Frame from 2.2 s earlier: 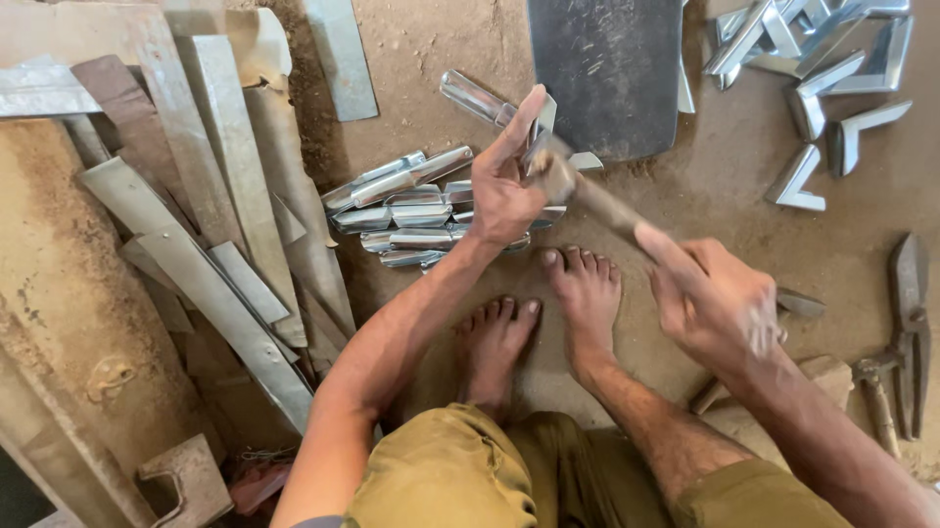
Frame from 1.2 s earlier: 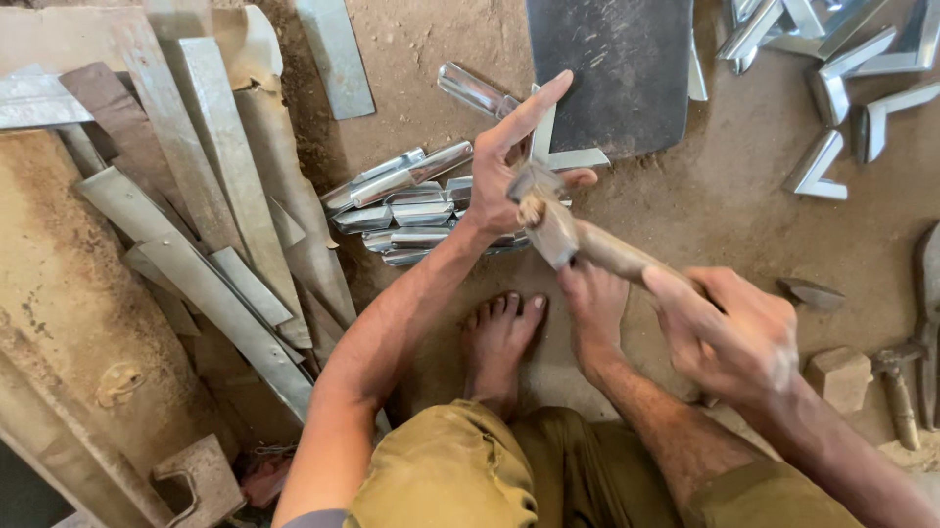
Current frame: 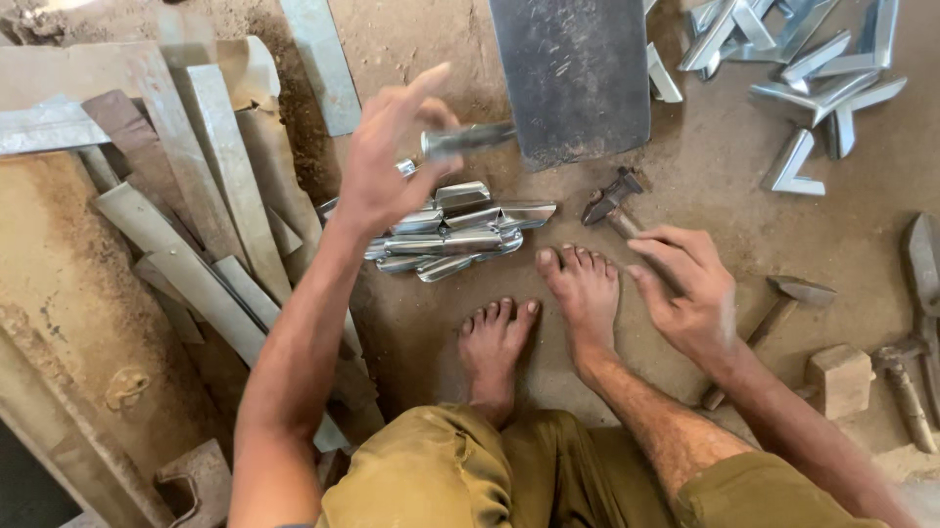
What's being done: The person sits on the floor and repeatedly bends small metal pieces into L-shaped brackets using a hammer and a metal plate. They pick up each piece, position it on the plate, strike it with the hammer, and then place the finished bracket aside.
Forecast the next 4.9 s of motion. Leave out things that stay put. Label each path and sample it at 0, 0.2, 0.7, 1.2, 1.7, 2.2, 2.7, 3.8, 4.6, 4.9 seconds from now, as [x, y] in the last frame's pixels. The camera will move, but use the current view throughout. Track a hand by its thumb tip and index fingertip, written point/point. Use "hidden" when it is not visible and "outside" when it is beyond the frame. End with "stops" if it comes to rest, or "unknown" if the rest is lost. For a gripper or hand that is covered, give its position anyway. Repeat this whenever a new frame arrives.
wooden-handled hammer: [640, 242] [668, 259] [668, 259] [668, 259] [668, 259] [681, 248] [607, 208] [736, 163] [731, 162] [697, 137]
shiny metal bracket piece: [467, 139] [496, 232] [551, 223] [595, 283] [588, 262] [546, 153] [545, 136] [578, 80] [581, 92] [581, 110]
left hand: [469, 152]/[454, 53] [504, 250]/[500, 162] [532, 175]/[544, 179] [610, 237]/[611, 209] [582, 292]/[594, 198] [569, 157]/[534, 42] [549, 163]/[536, 53] [640, 118]/outside [587, 171]/[566, 40] [601, 177]/outside
right hand: [634, 268]/[636, 241] [557, 284]/[590, 210] [564, 259]/[580, 219] [577, 270]/[587, 257] [604, 289]/[579, 270] [700, 309]/[723, 284] [649, 269]/[667, 237] [759, 270]/[795, 215] [776, 256]/[809, 203] [731, 230]/[764, 189]

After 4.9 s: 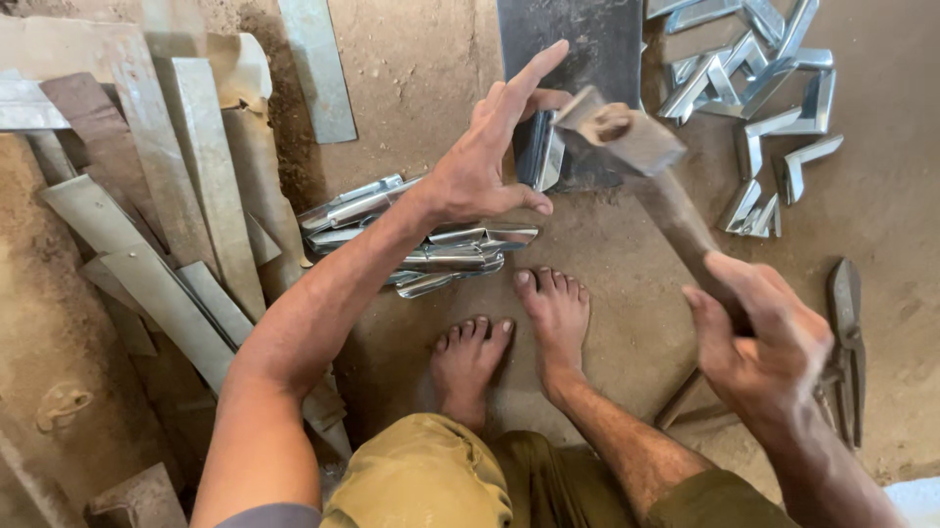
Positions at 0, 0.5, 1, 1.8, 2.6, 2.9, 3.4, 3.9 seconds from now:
wooden-handled hammer: [673, 213] [652, 201] [666, 228] [679, 198] [657, 181] [646, 175] [707, 203] [595, 241]
shiny metal bracket piece: [545, 147] [541, 149] [559, 139] [579, 131] [560, 146] [563, 144] [486, 173] [530, 173]
left hand: [565, 222]/[562, 41] [564, 252]/outside [553, 230]/[597, 24] [605, 218]/[608, 11] [570, 227]/[591, 17] [574, 224]/[591, 19] [557, 223]/[518, 138] [568, 174]/[544, 77]
right hand: [686, 285]/[719, 250] [668, 272]/[692, 240] [679, 264]/[696, 254] [689, 234]/[713, 221] [676, 259]/[705, 213] [678, 264]/[700, 217] [711, 282]/[736, 237] [640, 307]/[636, 269]

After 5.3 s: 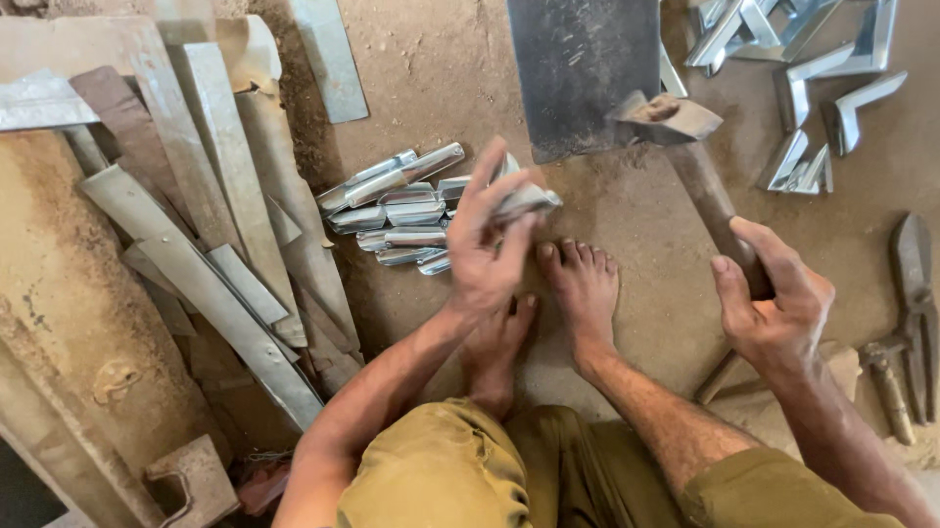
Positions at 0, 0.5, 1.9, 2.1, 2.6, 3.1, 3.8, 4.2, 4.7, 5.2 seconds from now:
wooden-handled hammer: [708, 198] [653, 234] [706, 246] [651, 238] [655, 234] [699, 249] stops
shiny metal bracket piece: [521, 194] [514, 165] [472, 180] [468, 182] [875, 73] stops
shiny metal bracket piece: [405, 173] [405, 173] [405, 173] [405, 173] [460, 152] [566, 231] [585, 229] [582, 237] [599, 220] [577, 219]
left hand: [544, 191]/[534, 139] [572, 169]/[541, 102] [442, 123]/[490, 97] [438, 123]/[494, 109] [472, 147]/[464, 91] [528, 237]/[538, 194] [599, 206]/[596, 204] [595, 214]/[583, 207] [594, 244]/[596, 230] [549, 180]/[573, 173]
right hand: [723, 257]/[746, 228] [691, 290]/[707, 256] [712, 296]/[733, 272] [679, 284]/[685, 271] [665, 272]/[666, 254] [587, 287]/[632, 205] [580, 271]/[599, 267] [577, 276]/[590, 256] [571, 295]/[594, 243] [592, 254]/[615, 214]

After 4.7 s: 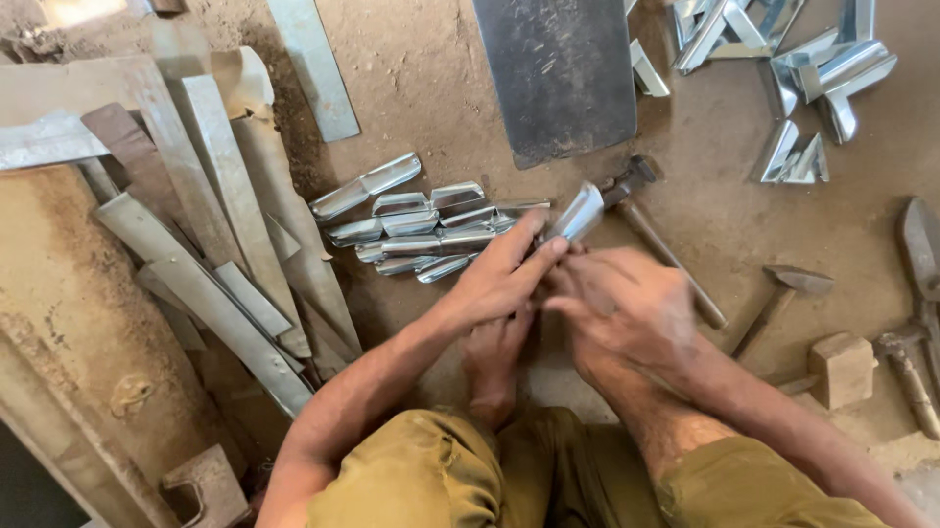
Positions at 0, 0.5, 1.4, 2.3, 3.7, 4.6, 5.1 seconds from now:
wooden-handled hammer: [658, 242] [658, 242] [658, 242] [648, 230] [582, 218] [715, 196] [730, 167]
shiny metal bracket piece: [570, 224] [549, 224] [571, 252] [532, 205] [510, 141] [507, 37] [540, 95]
left hand: [572, 247]/[577, 233] [522, 188]/[549, 179] [583, 220]/[575, 198] [554, 228]/[497, 141] [511, 142]/[501, 44] [567, 95]/outside [602, 143]/[569, 13]
right hand: [549, 297]/[566, 246] [572, 257]/[591, 217] [561, 267]/[577, 262] [649, 266]/[672, 232] [627, 262]/[627, 230] [703, 248]/[761, 196] [761, 266]/[794, 199]

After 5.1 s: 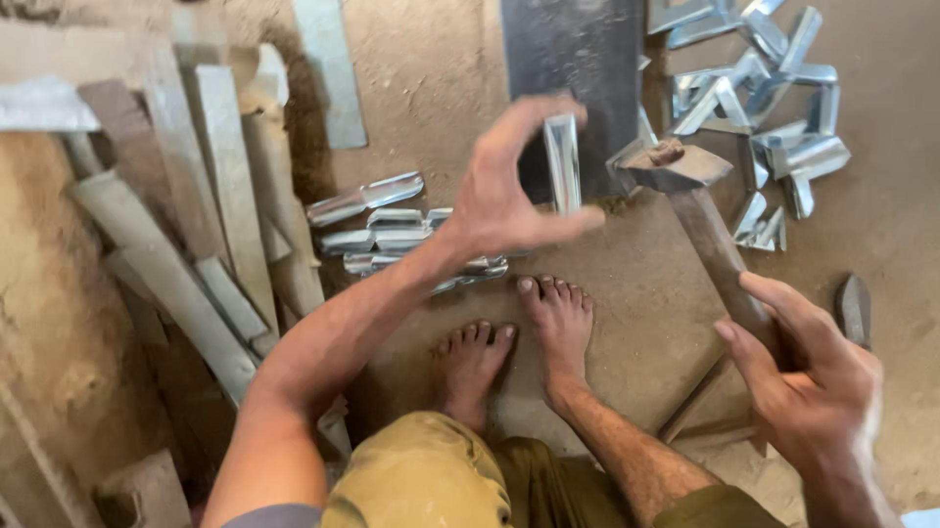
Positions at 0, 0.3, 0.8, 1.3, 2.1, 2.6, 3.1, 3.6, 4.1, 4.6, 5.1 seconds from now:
wooden-handled hammer: [709, 242] [685, 234] [720, 220] [747, 206] [621, 162] [634, 232] [703, 242] [669, 214] [626, 159] [626, 163] [642, 234]
shiny metal bracket piece: [562, 161] [558, 214] [553, 136] [558, 127] [540, 139] [553, 128] [552, 131] [564, 130] [551, 140] [547, 147] [533, 199]
left hand: [607, 208]/[592, 92] [569, 263]/[562, 171] [557, 234]/[557, 59] [572, 221]/[554, 18] [569, 228]/[564, 8] [572, 231]/[591, 11] [625, 138]/[577, 29] [588, 216]/[585, 15] [572, 222]/[586, 9] [567, 224]/[580, 22] [557, 212]/[528, 150]
right hand: [727, 332]/[760, 278] [712, 324]/[733, 262] [734, 302]/[765, 254] [748, 295]/[786, 253] [644, 234]/[656, 189] [642, 271]/[667, 243] [696, 271]/[729, 253] [676, 239]/[699, 232] [653, 249]/[664, 198] [660, 240]/[671, 189] [659, 299]/[681, 258]

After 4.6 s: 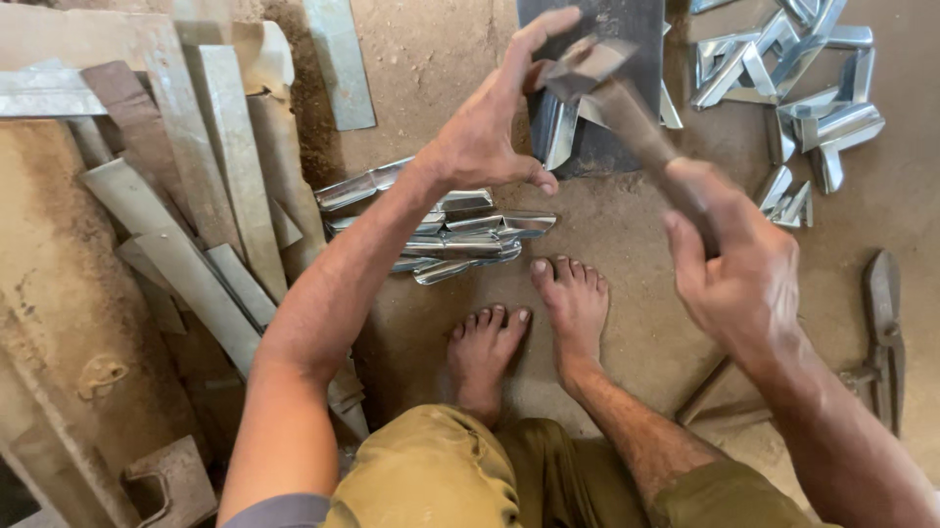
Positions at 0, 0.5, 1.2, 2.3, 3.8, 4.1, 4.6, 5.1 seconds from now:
wooden-handled hammer: [643, 139] [660, 215] [614, 217] [606, 256] [671, 224] [678, 264] [683, 274] [683, 274]
shiny metal bracket piece: [560, 125] [543, 181] [531, 155] [536, 164] [528, 162] [635, 127] [694, 92] [694, 92]
shiny metal bracket piece: [364, 185] [364, 185] [364, 185] [364, 185] [364, 185] [364, 185] [437, 167] [579, 249]
left hand: [581, 206]/outside [570, 193]/[539, 129] [577, 172]/[566, 79] [575, 172]/[555, 73] [570, 171]/[536, 67] [609, 193]/[579, 50] [468, 186]/[444, 149] [554, 189]/[579, 187]
right hand: [679, 220]/[693, 166] [678, 282]/[702, 239] [654, 279]/[649, 242] [659, 306]/[663, 280] [682, 279]/[702, 250] [686, 302]/[704, 286] [595, 291]/[610, 242] [586, 286]/[603, 254]

